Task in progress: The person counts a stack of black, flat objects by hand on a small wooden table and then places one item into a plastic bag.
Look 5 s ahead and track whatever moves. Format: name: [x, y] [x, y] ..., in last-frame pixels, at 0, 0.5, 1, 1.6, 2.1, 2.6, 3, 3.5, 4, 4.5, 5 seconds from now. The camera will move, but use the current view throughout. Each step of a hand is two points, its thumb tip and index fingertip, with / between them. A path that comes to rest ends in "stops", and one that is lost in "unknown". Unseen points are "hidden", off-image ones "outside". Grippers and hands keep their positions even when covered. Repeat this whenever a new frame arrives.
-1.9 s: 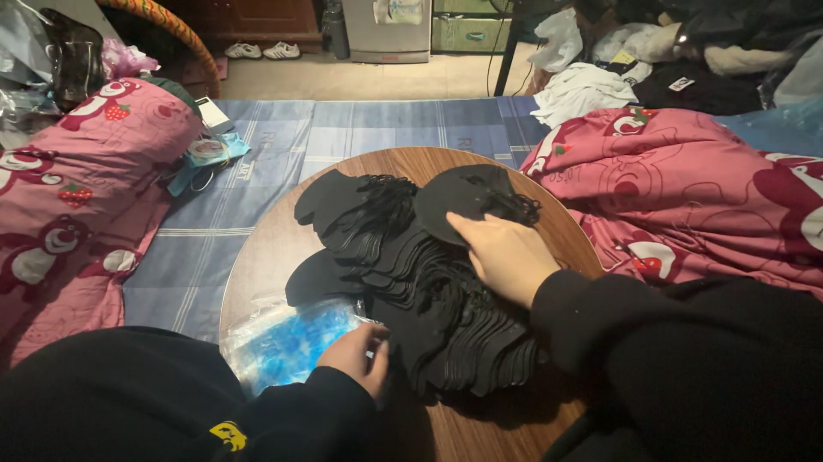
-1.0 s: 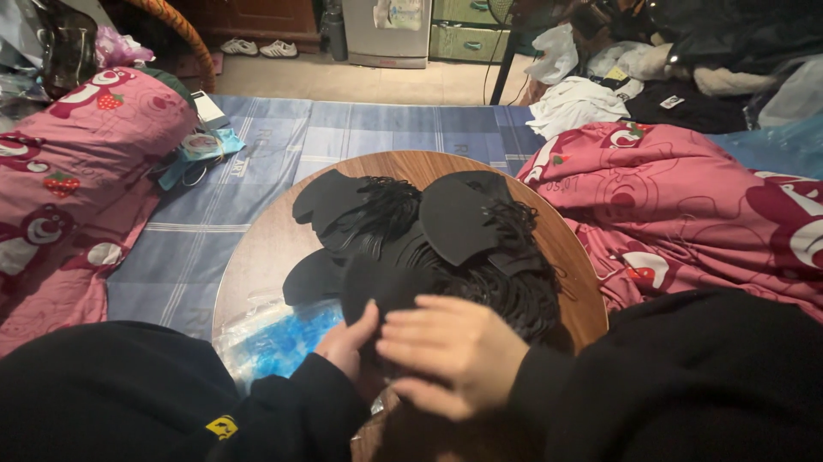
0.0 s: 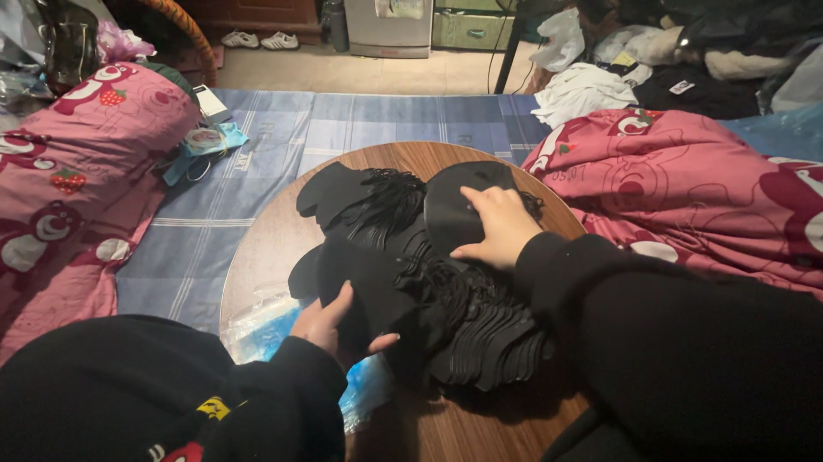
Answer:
stack of black face masks: [365, 290] [365, 291] [378, 292] [379, 302] [408, 297] [413, 300] [418, 315] [387, 285] [399, 292] [405, 295] [400, 291]
black face mask: [463, 205] [466, 201] [496, 207] [414, 285] [415, 292] [414, 298] hidden hidden hidden hidden hidden
black face mask: hidden hidden hidden [464, 203] [464, 203] [464, 203] [464, 203] [464, 203] [464, 203] [480, 207] [499, 254]
left hand: [357, 275]/[360, 277] [359, 277]/[361, 278] [364, 284]/[377, 276] [345, 262]/[411, 277] [384, 264]/[399, 284] [405, 278]/[416, 298] [414, 289]/[428, 312] [363, 260]/[373, 283] [384, 267]/[390, 289] [392, 267]/[397, 290] [383, 263]/[389, 284]
right hand: [455, 257]/[465, 191] [465, 236]/[491, 178] [526, 198]/[533, 195] [446, 269]/[451, 260] [444, 276]/[449, 260] [441, 286]/[445, 251] [439, 294]/[429, 267] [465, 277]/[465, 251] [454, 239]/[488, 173] [481, 192]/[501, 177] [509, 240]/[517, 236]

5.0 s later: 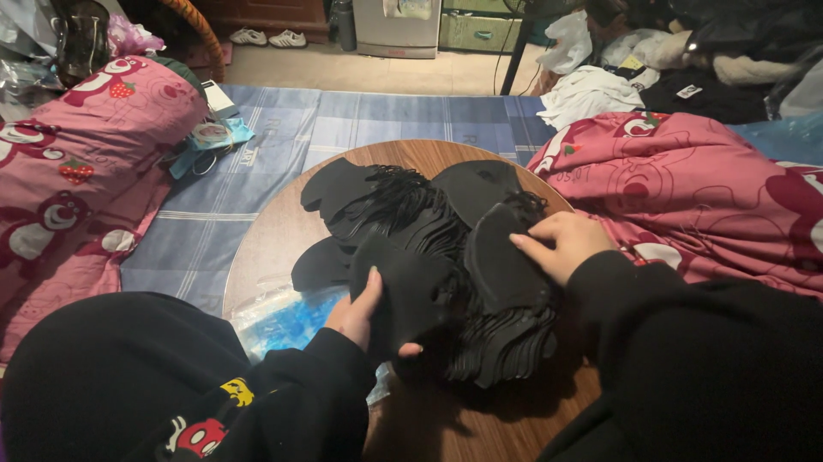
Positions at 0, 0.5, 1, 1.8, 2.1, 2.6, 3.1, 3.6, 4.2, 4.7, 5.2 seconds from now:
stack of black face masks: [404, 287] [402, 284] [402, 294] [421, 304] [419, 306] [388, 277] [402, 284] [395, 285] [405, 282] [395, 291] [418, 295]
black face mask: [504, 254] [499, 201] [419, 289] [424, 302] hidden hidden hidden hidden hidden hidden hidden
black face mask: hidden [503, 259] [503, 259] [503, 259] [503, 259] [503, 259] [519, 265] [518, 263] [525, 214] [429, 280] [411, 297]
left hand: [388, 259]/[393, 281] [390, 260]/[393, 280] [422, 267]/[422, 289] [418, 288]/[434, 319] [415, 288]/[429, 314] [364, 266]/[374, 288] [376, 270]/[388, 287] [375, 270]/[389, 289] [388, 269]/[405, 284] [390, 256]/[408, 290] [438, 278]/[431, 302]
right hand: [514, 240]/[522, 236] [530, 177]/[533, 178] [429, 280]/[435, 263] [434, 281]/[430, 258] [437, 279]/[440, 251] [461, 277]/[482, 285] [495, 260]/[519, 224] [521, 237]/[530, 232] [558, 180]/[554, 179] [446, 259]/[450, 248] [436, 259]/[435, 246]

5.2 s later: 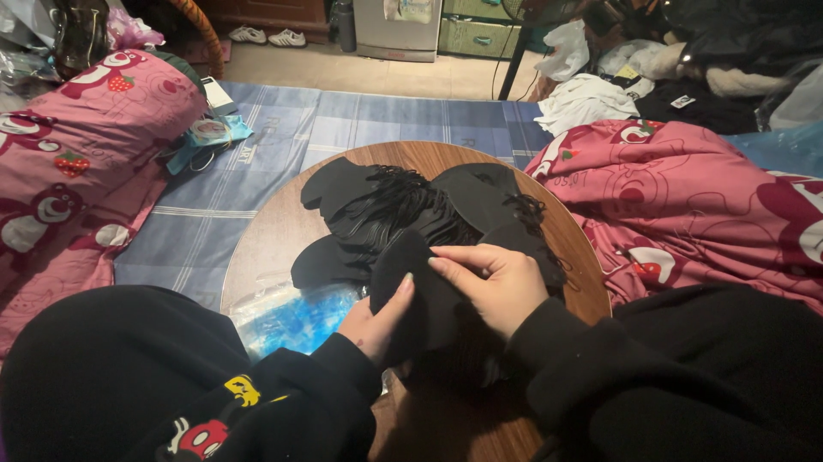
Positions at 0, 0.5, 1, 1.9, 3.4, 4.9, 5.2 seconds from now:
stack of black face masks: [417, 295] [422, 308] [417, 319] [397, 282] [415, 295] stops
black face mask: [517, 244] [517, 244] [517, 244] [507, 260] [415, 292] hidden hidden
left hand: [437, 278]/[429, 303] [433, 288]/[427, 314] [416, 289]/[422, 324] [370, 261]/[395, 289] [438, 281]/[420, 301] [410, 314]/[405, 296] [410, 312]/[402, 281]
right hand: [435, 260]/[435, 247] [420, 257]/[419, 212] [410, 284]/[402, 254] [490, 262]/[531, 222] [426, 253]/[424, 241] [396, 274]/[417, 242] [389, 283]/[407, 236]

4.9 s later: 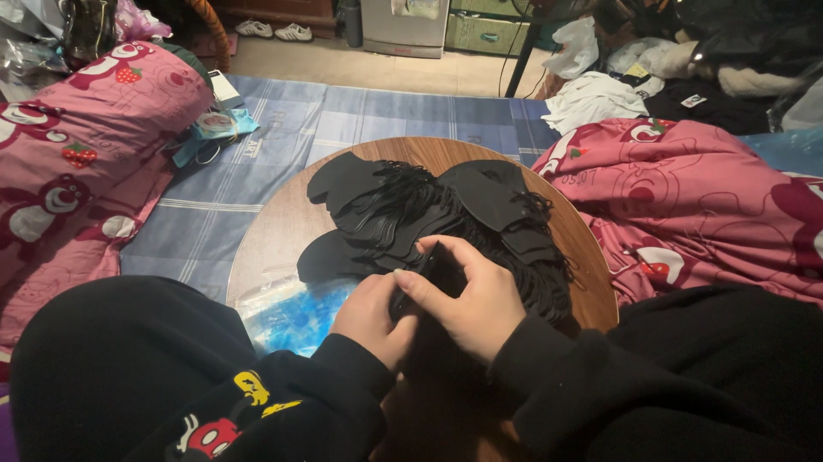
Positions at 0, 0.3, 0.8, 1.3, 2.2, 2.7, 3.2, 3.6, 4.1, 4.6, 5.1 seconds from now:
stack of black face masks: [424, 293] [427, 294] [384, 265] [399, 272] [403, 279] [410, 287] [401, 292] [422, 293] [426, 293] [419, 301] [375, 255]
black face mask: [527, 252] [527, 252] [510, 248] [500, 246] [487, 258] [532, 173] [430, 280] [425, 290] [429, 293] hidden hidden
left hand: [415, 312]/[410, 293] [415, 310]/[407, 278] [364, 223]/[370, 271] [387, 241]/[391, 275] [392, 245]/[392, 281] [402, 256]/[401, 292] [378, 242]/[414, 286] [440, 278]/[430, 303] [426, 285]/[442, 312] [417, 275]/[428, 305] [361, 227]/[357, 263]
right hand: [403, 272]/[424, 239] [397, 280]/[414, 233] [454, 237]/[457, 228] [498, 233]/[493, 214] [482, 247]/[498, 208] [583, 137]/[598, 136] [452, 261]/[443, 226] [437, 257]/[431, 242] [456, 242]/[455, 222] [433, 282]/[431, 251] [455, 272]/[471, 242]

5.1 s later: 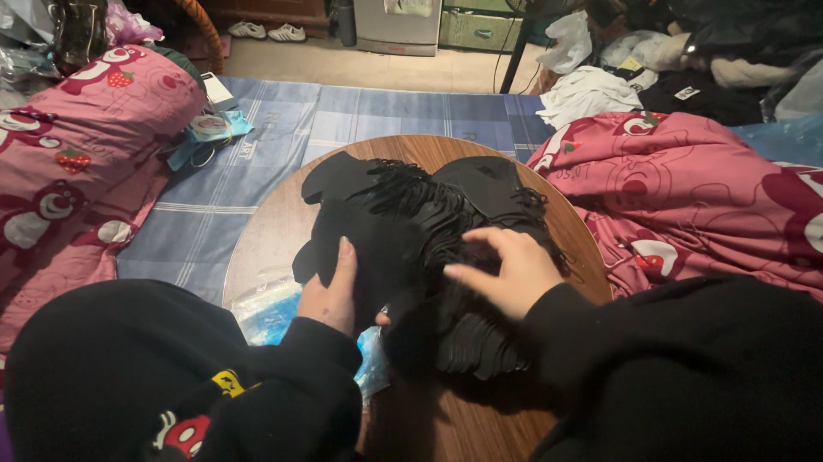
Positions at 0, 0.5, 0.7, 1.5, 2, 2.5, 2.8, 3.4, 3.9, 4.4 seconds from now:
stack of black face masks: [370, 254] [369, 258] [369, 259] [359, 261] [360, 260] [385, 267] [386, 266] [398, 274] [399, 277] [409, 277]
black face mask: hidden hidden [452, 309] [491, 204] [498, 250] [498, 250] [489, 249] [502, 177] [415, 272] [412, 275]
left hand: [356, 227]/[353, 263] [361, 228]/[363, 261] [356, 232]/[358, 260] [348, 243]/[336, 280] [344, 237]/[339, 275] [381, 242]/[382, 272] [381, 245]/[382, 277] [388, 245]/[395, 277] [401, 237]/[416, 279] [427, 263]/[423, 292]
right hand: [451, 270]/[466, 240] [445, 337]/[454, 306] [455, 314]/[454, 298] [507, 175]/[523, 159] [549, 323]/[556, 299] [484, 268]/[503, 220] [484, 274]/[489, 240] [543, 150]/[531, 155] [432, 241]/[423, 227] [434, 244]/[433, 234]

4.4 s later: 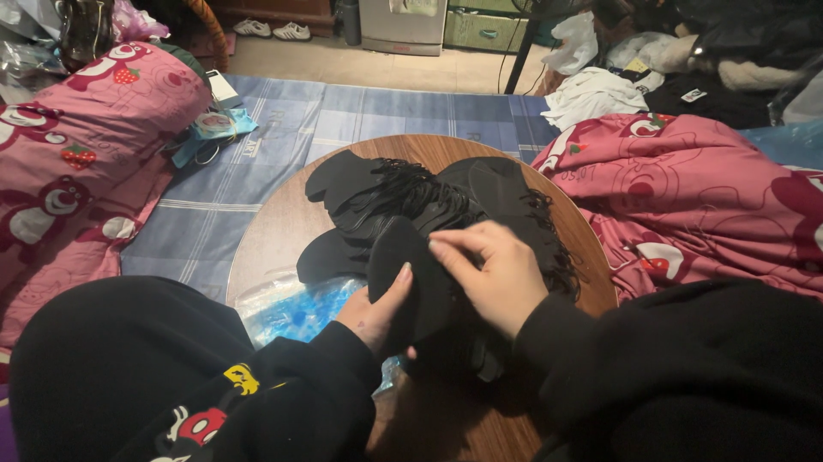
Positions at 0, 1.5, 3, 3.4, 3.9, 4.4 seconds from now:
stack of black face masks: [411, 280] [380, 258] [393, 263] stops
black face mask: [494, 252] [494, 252] [494, 252] [490, 251] [485, 220] [498, 214]
left hand: [430, 266]/[425, 294] [364, 232]/[375, 277] [380, 241]/[385, 280] [377, 242]/[385, 280] [392, 239]/[396, 280] [395, 239]/[399, 282]
right hand: [437, 247]/[436, 237] [475, 264]/[488, 221] [484, 269]/[477, 258] [485, 275]/[482, 270] [510, 225]/[509, 219] [533, 207]/[537, 203]

